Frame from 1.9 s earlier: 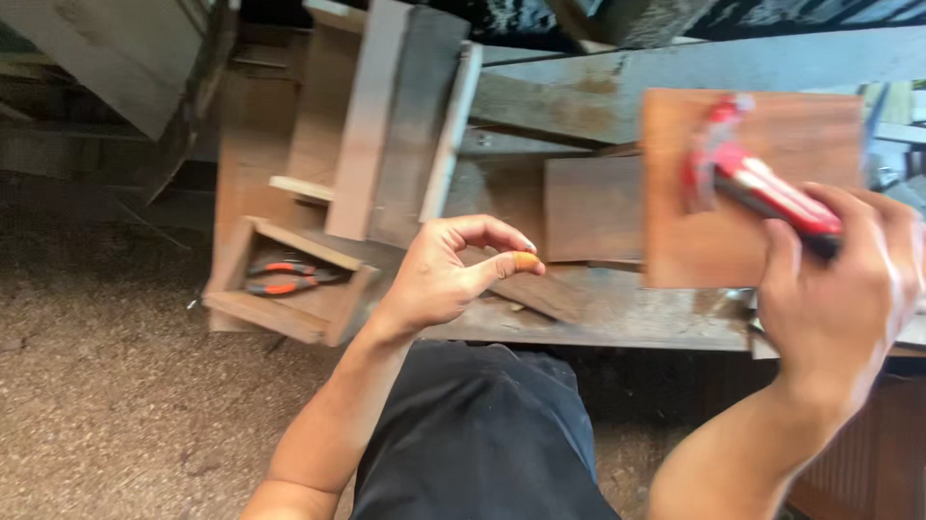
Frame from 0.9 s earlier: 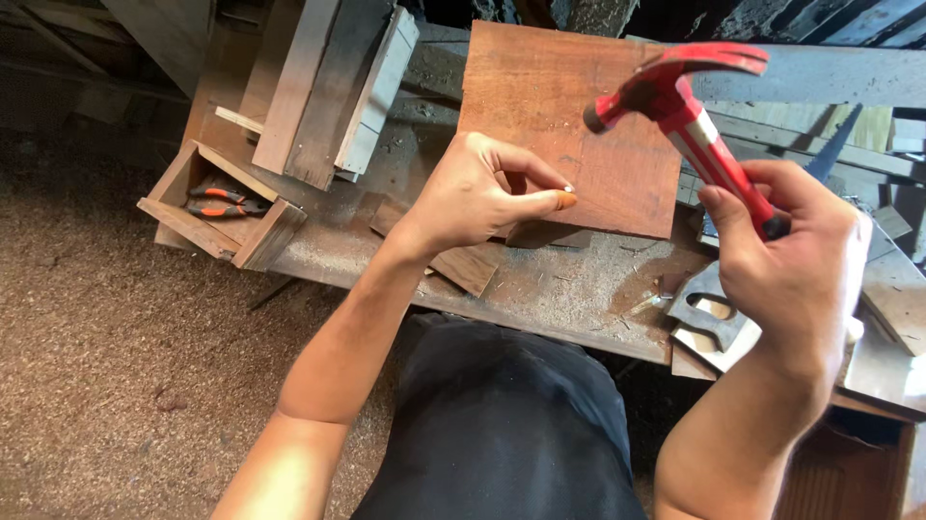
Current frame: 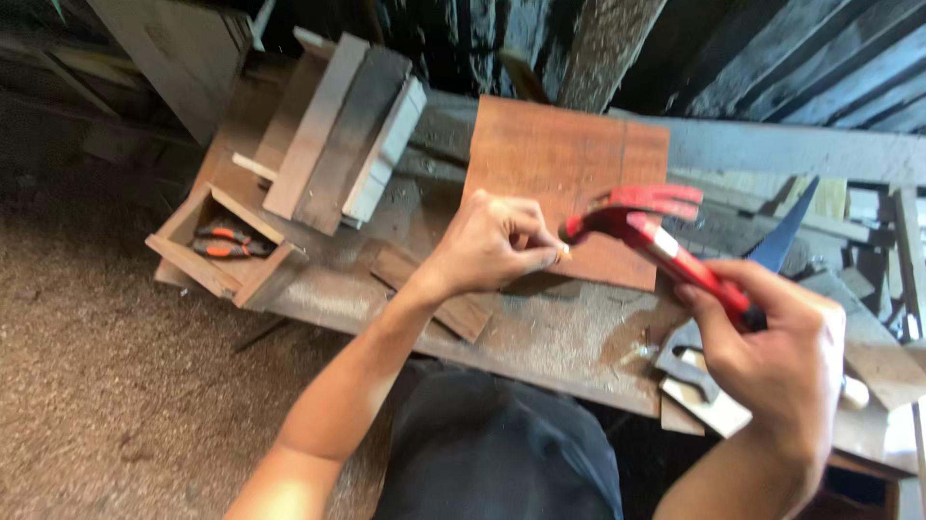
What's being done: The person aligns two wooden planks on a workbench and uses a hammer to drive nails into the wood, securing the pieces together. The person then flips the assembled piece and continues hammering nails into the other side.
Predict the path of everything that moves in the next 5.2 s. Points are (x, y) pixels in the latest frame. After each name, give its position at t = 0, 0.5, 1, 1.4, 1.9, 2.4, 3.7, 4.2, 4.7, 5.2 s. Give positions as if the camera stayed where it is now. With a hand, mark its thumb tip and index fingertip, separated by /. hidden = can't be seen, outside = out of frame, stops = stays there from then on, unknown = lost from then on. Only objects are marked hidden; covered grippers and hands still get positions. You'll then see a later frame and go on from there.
red claw hammer: (663, 246) (657, 259) (662, 252) (689, 244) (694, 188) (661, 186) (673, 268) (664, 263) (675, 260) (667, 264)
small metal nail: (563, 251) (554, 254) (556, 234) (557, 247) (540, 213) (552, 220) (566, 248) (562, 245) (569, 243) (570, 244)
left hand: (558, 255)/(561, 243) (554, 259)/(552, 251) (549, 242)/(553, 232) (556, 251)/(551, 244) (543, 223)/(530, 214) (551, 232)/(550, 218) (565, 251)/(562, 249) (560, 253)/(556, 251) (564, 255)/(561, 252) (563, 260)/(557, 252)
right hand: (690, 281)/(704, 266) (687, 290)/(705, 271) (694, 287)/(714, 272) (709, 278)/(729, 269) (690, 231)/(694, 230) (661, 225)/(663, 228) (693, 296)/(710, 272) (693, 292)/(705, 268) (698, 286)/(710, 266) (689, 287)/(703, 268)

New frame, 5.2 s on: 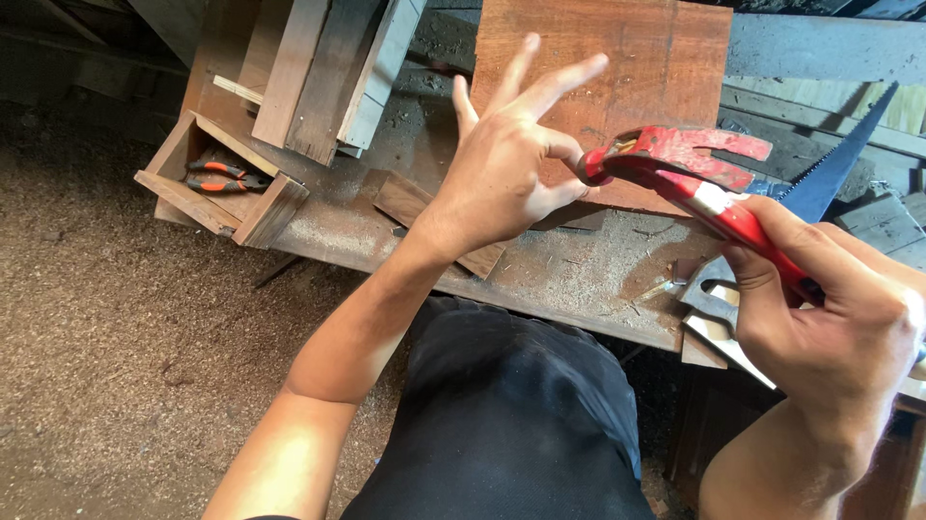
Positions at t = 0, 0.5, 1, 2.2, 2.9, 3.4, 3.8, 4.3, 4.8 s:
red claw hammer: (709, 199) (694, 200) (723, 192) (707, 177) (726, 166) (701, 166) (707, 150) (713, 148) (723, 126)
left hand: (581, 198)/(574, 188) (587, 191)/(573, 189) (581, 193)/(579, 186) (579, 186)/(572, 181) (568, 185)/(569, 183) (549, 227)/(473, 63) (566, 220)/(485, 58) (570, 247)/(560, 200) (577, 215)/(581, 203)
right hand: (734, 227)/(755, 204) (720, 233)/(740, 205) (745, 219)/(761, 191) (739, 229)/(748, 198) (746, 223)/(764, 192) (730, 214)/(750, 180) (725, 199)/(742, 172) (734, 197)/(756, 169) (711, 182)/(730, 166)

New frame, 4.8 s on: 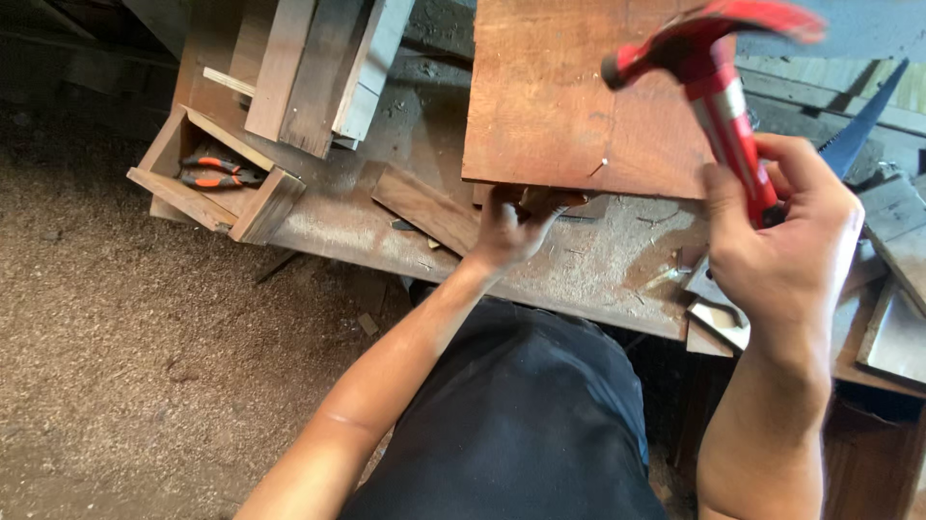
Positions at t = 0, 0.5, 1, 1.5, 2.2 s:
red claw hammer: (718, 101) (573, 89) (577, 105) (650, 76) (598, 84)
wide reddish wooden board: (599, 81) (599, 81) (589, 74) (580, 89) (587, 79)
left hand: (572, 200)/(575, 187) (545, 179)/(535, 188) (572, 220)/(573, 162) (534, 212)/(532, 159) (562, 197)/(547, 152)
right hand: (706, 160)/(727, 143) (584, 158)/(605, 151) (618, 142)/(620, 164) (643, 137)/(645, 145) (619, 137)/(610, 125)

